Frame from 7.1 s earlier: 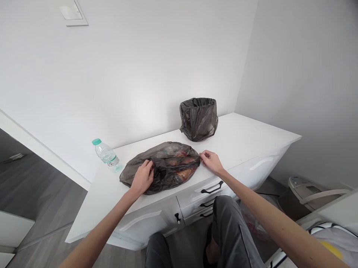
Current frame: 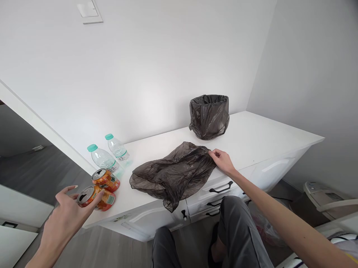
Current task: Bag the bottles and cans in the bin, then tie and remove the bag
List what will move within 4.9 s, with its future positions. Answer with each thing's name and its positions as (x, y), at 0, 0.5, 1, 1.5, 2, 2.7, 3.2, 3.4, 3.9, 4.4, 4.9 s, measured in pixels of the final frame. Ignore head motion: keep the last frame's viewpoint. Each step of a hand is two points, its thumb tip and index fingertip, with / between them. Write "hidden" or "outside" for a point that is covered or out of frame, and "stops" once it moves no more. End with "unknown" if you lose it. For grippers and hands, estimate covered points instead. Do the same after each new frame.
black plastic trash bag: (175, 173) (175, 176) (176, 190) (176, 180) (179, 179) (178, 174) (168, 171) (178, 169) (172, 175) (178, 187) (172, 181)
left hand: (103, 194)/(74, 188) (109, 196)/(87, 188) (158, 176)/(151, 165) (154, 181)/(153, 170) (171, 185)/(173, 170) (149, 185)/(157, 167) (195, 175)/(195, 161) (188, 173)/(189, 161) (185, 182)/(188, 173) unknown
right hand: (209, 151)/(211, 159) (208, 154)/(212, 163) (204, 167)/(204, 163) (212, 158)/(213, 156) (201, 182)/(196, 162) (211, 171)/(211, 176) (204, 165)/(207, 161) (209, 171)/(209, 167) (179, 174)/(176, 172) (175, 164)/(175, 165) (178, 195)/(174, 170)

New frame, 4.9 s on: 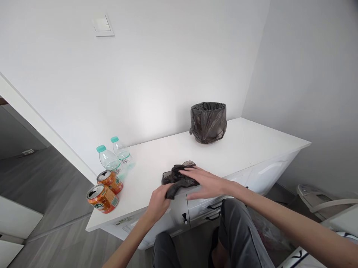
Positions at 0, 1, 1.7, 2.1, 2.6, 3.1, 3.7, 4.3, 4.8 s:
black plastic trash bag: (178, 179) (186, 173) (204, 155) (226, 146) (226, 145) stops
left hand: (168, 194)/(179, 186) (180, 179)/(182, 169) (172, 171)/(167, 165) (176, 174)/(169, 165) (179, 172)/(173, 161) stops
right hand: (184, 192)/(179, 170) (185, 183)/(185, 171) (199, 166)/(196, 159) (228, 155)/(221, 149) (229, 157)/(224, 145) (207, 171)/(202, 156) (197, 170)/(193, 159) (197, 168)/(194, 159) (197, 167)/(194, 158)

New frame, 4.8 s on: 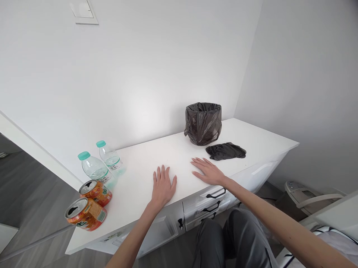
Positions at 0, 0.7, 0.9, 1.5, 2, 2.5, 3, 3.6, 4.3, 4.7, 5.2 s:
small mauve waste bin: (203, 127) (203, 127) (203, 127) (202, 129) (189, 134) (174, 145) (171, 151) stops
black plastic bin liner: (203, 122) (203, 122) (203, 122) (200, 124) (188, 129) (172, 139) (170, 144) stops
clear bottle with teal cap: (110, 156) (110, 156) (110, 156) (110, 156) (110, 156) (110, 156) (110, 156) (110, 156) (112, 160) (118, 125) (155, 120)
left hand: (175, 177)/(169, 168) (174, 178)/(168, 169) (174, 177)/(168, 169) (173, 179)/(168, 170) (173, 180)/(169, 171) (170, 178)/(158, 165) (161, 179)/(151, 166) (156, 181)/(149, 169) (111, 146)/(105, 141) (115, 123)/(110, 113) (148, 100)/(147, 94)

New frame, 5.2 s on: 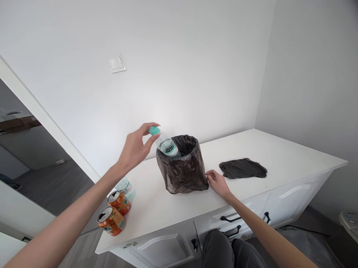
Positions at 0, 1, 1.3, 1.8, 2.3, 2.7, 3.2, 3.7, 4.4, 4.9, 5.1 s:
clear bottle with teal cap: (166, 144) (173, 152) hidden hidden hidden hidden hidden hidden hidden hidden hidden
clear bottle with teal cap: (124, 186) (124, 186) (124, 186) (124, 186) (120, 182) (118, 148) (180, 146) (180, 156) stops
orange soda can: (120, 203) (120, 203) (120, 203) (120, 203) (120, 203) (120, 203) (120, 203) (120, 203) (128, 173) (171, 145) (172, 153)
left hand: (159, 133)/(158, 126) (176, 154)/(176, 150) (178, 148)/(176, 147) (158, 146)/(166, 153) (121, 170)/(117, 165) (116, 153)/(111, 145) (178, 143)/(179, 137) (145, 157)/(146, 151) (131, 180)/(122, 168) (174, 149)/(166, 133) (166, 152)/(160, 139)

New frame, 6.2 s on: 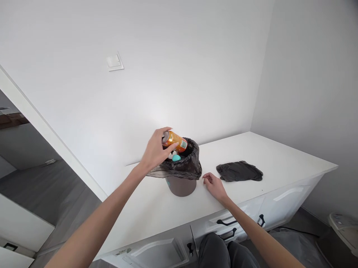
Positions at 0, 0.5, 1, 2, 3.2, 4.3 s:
black plastic bin liner: (178, 165) (178, 165) (178, 165) (175, 167) (175, 158) (177, 169)
orange soda can: (175, 141) (178, 151) stops
left hand: (175, 143)/(172, 130) (169, 141)/(168, 134) (142, 189)/(140, 186) (144, 197)/(144, 194) (139, 153)/(132, 143) (134, 189)/(137, 181)
right hand: (206, 180)/(203, 179) (206, 180)/(203, 179) (206, 180)/(203, 179) (203, 179)/(202, 180) (207, 137)/(212, 129) unknown

